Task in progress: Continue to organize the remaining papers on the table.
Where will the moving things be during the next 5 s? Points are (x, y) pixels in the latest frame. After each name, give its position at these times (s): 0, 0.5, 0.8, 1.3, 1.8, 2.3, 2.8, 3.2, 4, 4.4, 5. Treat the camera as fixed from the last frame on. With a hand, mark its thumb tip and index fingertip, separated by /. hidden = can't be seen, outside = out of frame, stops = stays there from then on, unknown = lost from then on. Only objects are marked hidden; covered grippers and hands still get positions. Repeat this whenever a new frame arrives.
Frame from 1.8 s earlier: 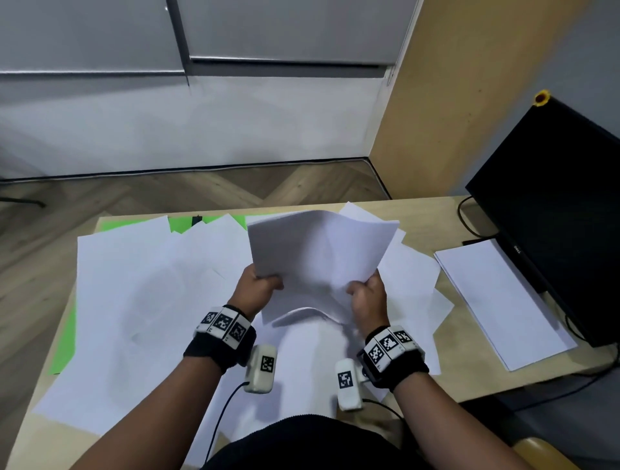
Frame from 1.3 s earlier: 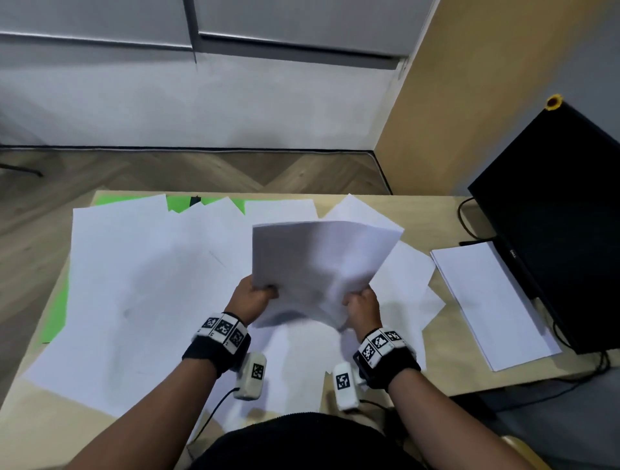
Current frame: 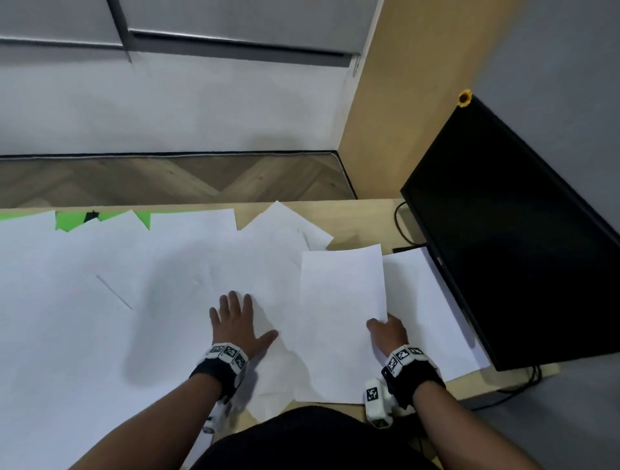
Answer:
stack of white paper: (341, 322) (323, 326) (307, 331) (312, 333) (316, 336) (323, 331) (322, 334) (322, 336) (321, 314) (321, 261) (308, 282)
left hand: (277, 331)/(246, 294) (268, 326)/(244, 320) (277, 319)/(254, 313) (275, 322)/(255, 319) (285, 325)/(262, 313) (260, 333)/(242, 318) (272, 326)/(262, 316) (266, 334)/(270, 334) (284, 318)/(284, 307) (281, 285)/(270, 277) (270, 286)/(258, 264)
right hand: (370, 323)/(368, 321) (352, 325)/(350, 326) (336, 326)/(335, 325) (331, 331)/(331, 328) (339, 339)/(342, 316) (350, 333)/(359, 311) (350, 341)/(349, 326) (352, 340)/(350, 323) (346, 317)/(349, 300) (350, 280)/(361, 268) (346, 287)/(355, 266)

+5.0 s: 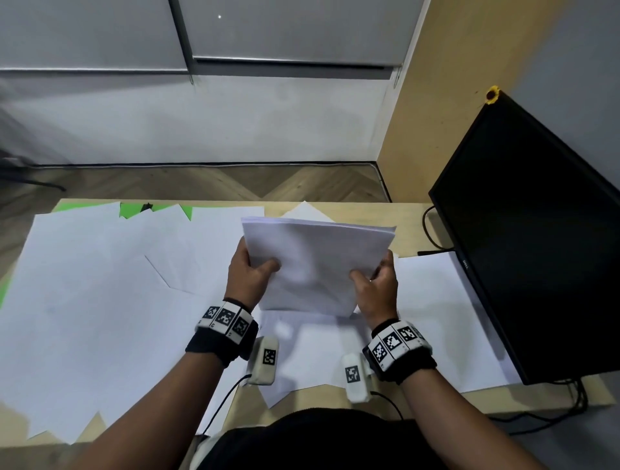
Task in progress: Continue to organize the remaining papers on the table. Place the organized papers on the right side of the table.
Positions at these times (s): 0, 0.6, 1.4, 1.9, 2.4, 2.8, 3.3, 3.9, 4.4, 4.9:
stack of white paper: (316, 266) (314, 258) (316, 269) (324, 304) (409, 302) (438, 318) (443, 321) stops
left hand: (279, 265)/(270, 245) (277, 271)/(278, 257) (264, 302)/(270, 291) (292, 308)/(293, 307) (389, 310)/(384, 302) (408, 312)/(405, 303) (404, 303)/(395, 289) (396, 299)/(389, 291) (341, 307)/(318, 287) (253, 309)/(215, 286)
right hand: (352, 273)/(364, 254) (345, 266)/(359, 244) (333, 303)/(344, 287) (360, 333)/(366, 338) (455, 366)/(458, 366) (491, 379)/(500, 381) (501, 384)/(504, 385) (504, 380)/(516, 396) (430, 344)/(445, 371) (323, 334)/(355, 316)

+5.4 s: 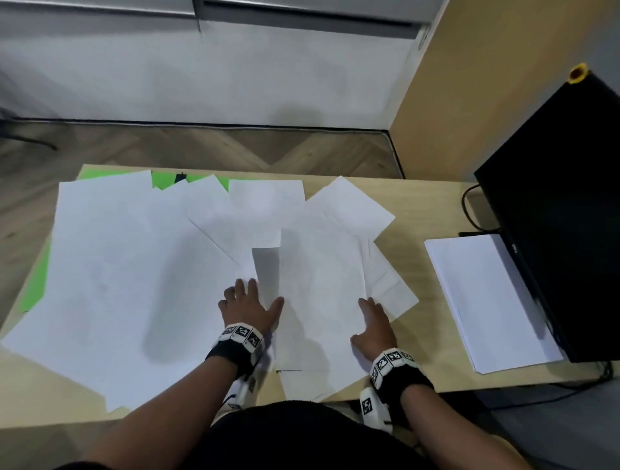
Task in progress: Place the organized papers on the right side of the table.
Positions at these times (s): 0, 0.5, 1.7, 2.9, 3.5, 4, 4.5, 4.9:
stack of white paper: (320, 302) (315, 314) (315, 321) (261, 303) (253, 315) (253, 313) (267, 300) (294, 217)
left hand: (281, 298)/(254, 282) (287, 309)/(281, 301) (285, 287)/(275, 285) (191, 302)/(140, 287) (197, 302)/(176, 283) (213, 289)/(199, 285) (232, 275)/(233, 266) (239, 233)/(250, 216)
right hand: (356, 336)/(361, 300) (329, 317)/(367, 304) (332, 333)/(345, 328) (287, 302)/(289, 291) (291, 307)/(294, 295) (276, 317)/(284, 306) (285, 313)/(291, 294) (301, 269)/(300, 260)

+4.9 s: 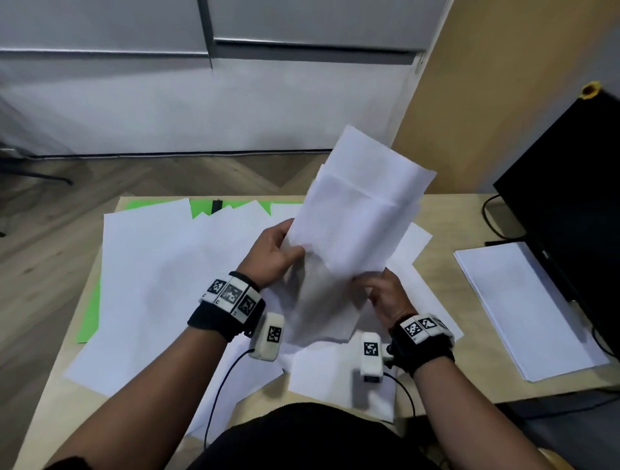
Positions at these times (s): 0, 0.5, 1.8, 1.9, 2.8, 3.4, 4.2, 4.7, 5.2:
stack of white paper: (347, 235) (340, 248) (333, 249) (333, 252) (386, 334) (385, 345) (390, 315) (406, 214) (389, 249)
left hand: (302, 253)/(313, 236) (296, 264)/(297, 246) (295, 274)/(297, 261) (295, 278)/(297, 265) (329, 313)/(315, 303) (333, 334)/(314, 312) (355, 301)/(353, 298) (375, 241)/(365, 233) (359, 260)/(358, 244)
right hand: (355, 285)/(352, 277) (355, 272)/(374, 256) (360, 273)/(364, 259) (363, 276)/(366, 260) (416, 348)/(416, 339) (427, 362)/(429, 358) (417, 324)/(425, 308) (441, 247)/(444, 235) (423, 262)/(426, 247)

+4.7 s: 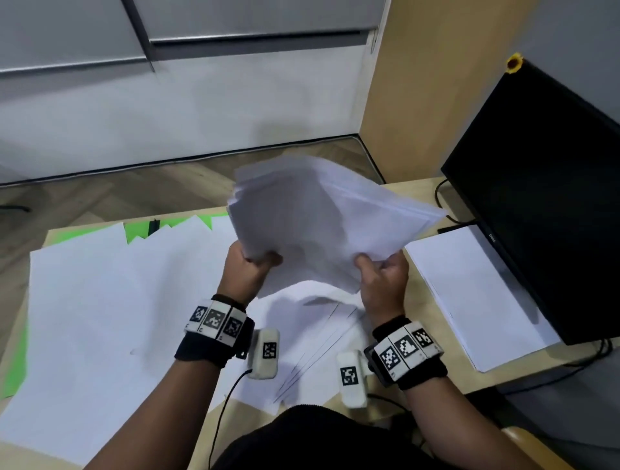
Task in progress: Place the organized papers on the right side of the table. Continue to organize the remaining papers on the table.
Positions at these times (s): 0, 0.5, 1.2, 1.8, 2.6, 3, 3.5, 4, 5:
stack of white paper: (320, 225) (311, 262) (304, 268) (422, 269) (476, 295) stops
stack of white paper: hidden hidden hidden hidden hidden hidden hidden (316, 324) (278, 334)
left hand: (282, 261)/(275, 253) (275, 280)/(273, 263) (280, 294)/(277, 295) (419, 287)/(404, 284) (444, 287)/(429, 279) (452, 305)/(431, 300) (422, 305)/(416, 305) (260, 315)/(231, 305) (238, 338)/(228, 328)
right hand: (356, 257)/(360, 243) (345, 272)/(352, 255) (344, 302)/(347, 302) (477, 320)/(478, 311) (546, 338)/(551, 344) (542, 339)/(552, 345) (517, 338)/(549, 339) (398, 328)/(413, 311) (304, 351)/(323, 321)

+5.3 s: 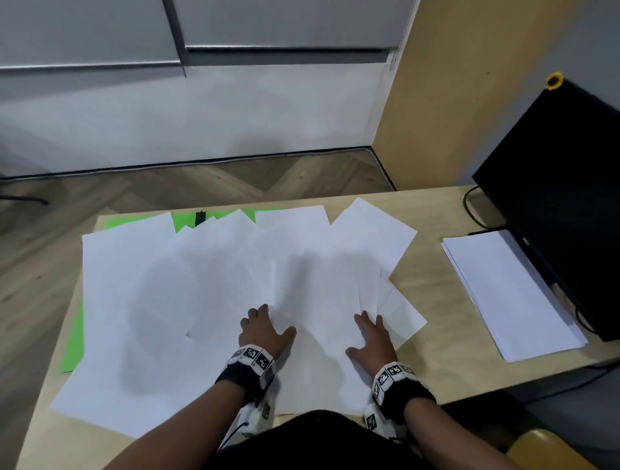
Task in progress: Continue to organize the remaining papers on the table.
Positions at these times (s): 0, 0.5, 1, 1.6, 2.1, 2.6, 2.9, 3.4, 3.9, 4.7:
stack of white paper: (318, 331) (307, 337) (301, 335) (287, 329) (285, 315) (291, 286) (274, 278) (277, 234) (278, 274) (290, 264)
left hand: (293, 326)/(266, 306) (280, 322)/(266, 302) (257, 335)/(257, 333) (255, 335)/(250, 333) (252, 327)/(251, 322) (253, 307)/(252, 290) (238, 302)/(233, 291) (239, 278)/(233, 261) (242, 285)/(228, 262) (253, 286)/(253, 272)
right hand: (350, 349)/(356, 315) (333, 351)/(334, 313) (346, 323)/(367, 301) (327, 320)/(349, 300) (327, 283)/(324, 285) (319, 289)/(310, 314) (320, 292)/(321, 263) (311, 264)/(321, 251) (316, 268)/(333, 255) (326, 274)/(334, 254)

